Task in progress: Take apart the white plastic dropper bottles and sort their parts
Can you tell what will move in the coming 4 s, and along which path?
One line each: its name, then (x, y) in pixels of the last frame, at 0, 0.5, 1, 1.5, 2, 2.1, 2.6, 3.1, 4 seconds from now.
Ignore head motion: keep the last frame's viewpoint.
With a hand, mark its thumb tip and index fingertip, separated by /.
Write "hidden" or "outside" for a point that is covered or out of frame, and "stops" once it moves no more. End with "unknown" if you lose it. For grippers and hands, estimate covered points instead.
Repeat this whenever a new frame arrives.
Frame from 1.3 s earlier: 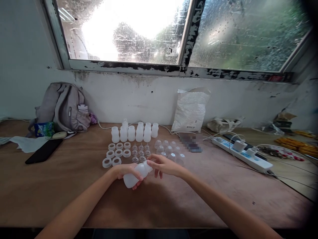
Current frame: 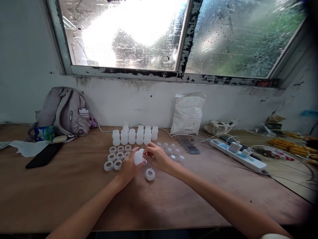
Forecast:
white plastic bottle body: (139, 157) (137, 116) (133, 128) stops
white screw collar ring: (150, 175) (149, 173) (141, 163) (134, 155) (143, 169) (145, 170) (143, 168) (129, 160) (129, 162)
clear silicone nipple: (150, 173) (148, 172) (141, 162) (134, 154) (144, 169) (146, 170) (147, 168) (151, 162) (151, 159)
left hand: (144, 161)/(139, 149) (155, 180)/(152, 163) (146, 169)/(145, 160) (137, 159)/(135, 148) (144, 174)/(147, 162) (145, 176)/(148, 164) (144, 173)/(148, 163) (132, 166)/(132, 157) (131, 170)/(129, 160)
right hand: (144, 156)/(144, 158) (141, 115)/(139, 116) (131, 126)/(132, 125) (134, 125)/(133, 127) (148, 171)/(146, 169) (150, 173)/(147, 171) (152, 172)/(147, 167) (152, 164)/(150, 159) (153, 162)/(150, 156)

